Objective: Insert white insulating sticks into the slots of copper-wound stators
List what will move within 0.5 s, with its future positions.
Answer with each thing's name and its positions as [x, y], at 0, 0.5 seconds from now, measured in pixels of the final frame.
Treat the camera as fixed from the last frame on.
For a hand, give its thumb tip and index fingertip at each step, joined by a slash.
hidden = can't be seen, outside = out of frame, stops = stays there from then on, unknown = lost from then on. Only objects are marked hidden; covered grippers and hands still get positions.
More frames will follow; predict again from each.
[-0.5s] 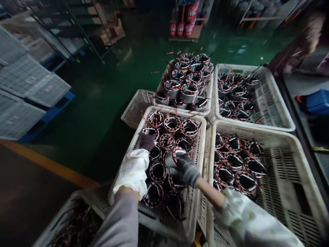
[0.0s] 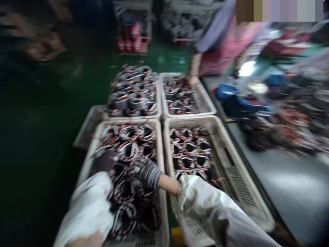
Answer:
right hand: [135, 177]/[131, 167] [273, 173]/[267, 167]

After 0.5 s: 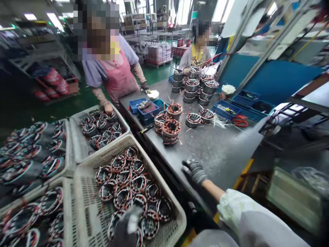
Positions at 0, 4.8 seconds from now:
right hand: [184, 166]/[182, 162] outside

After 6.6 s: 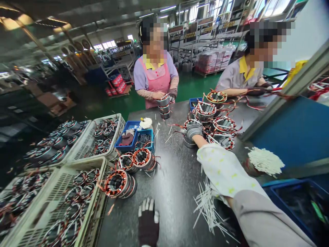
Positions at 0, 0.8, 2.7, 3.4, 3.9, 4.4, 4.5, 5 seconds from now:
copper-wound stator: hidden hidden [122, 246] [134, 221] stops
left hand: [152, 212]/[152, 200] [157, 227]/[160, 216] outside [131, 237]/[130, 221] outside outside outside outside

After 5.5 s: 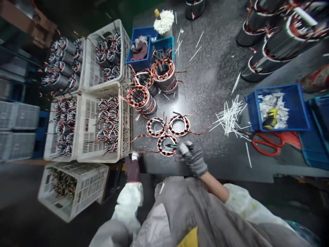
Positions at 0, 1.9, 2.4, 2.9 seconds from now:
small green-handled tool: [173, 146] [182, 120] [156, 128] [156, 123]
left hand: [135, 153]/[133, 155] [146, 140]/[143, 141] stops
right hand: [180, 144]/[177, 146] [183, 120]/[180, 123] [156, 129]/[155, 129] [159, 124]/[160, 127]

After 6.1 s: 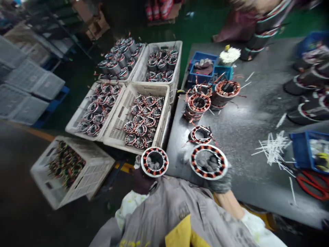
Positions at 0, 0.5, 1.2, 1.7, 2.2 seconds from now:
copper-wound stator: hidden [88, 139] [99, 111] [94, 110] [94, 110]
copper-wound stator: hidden [122, 140] [100, 132] [93, 123] [97, 118]

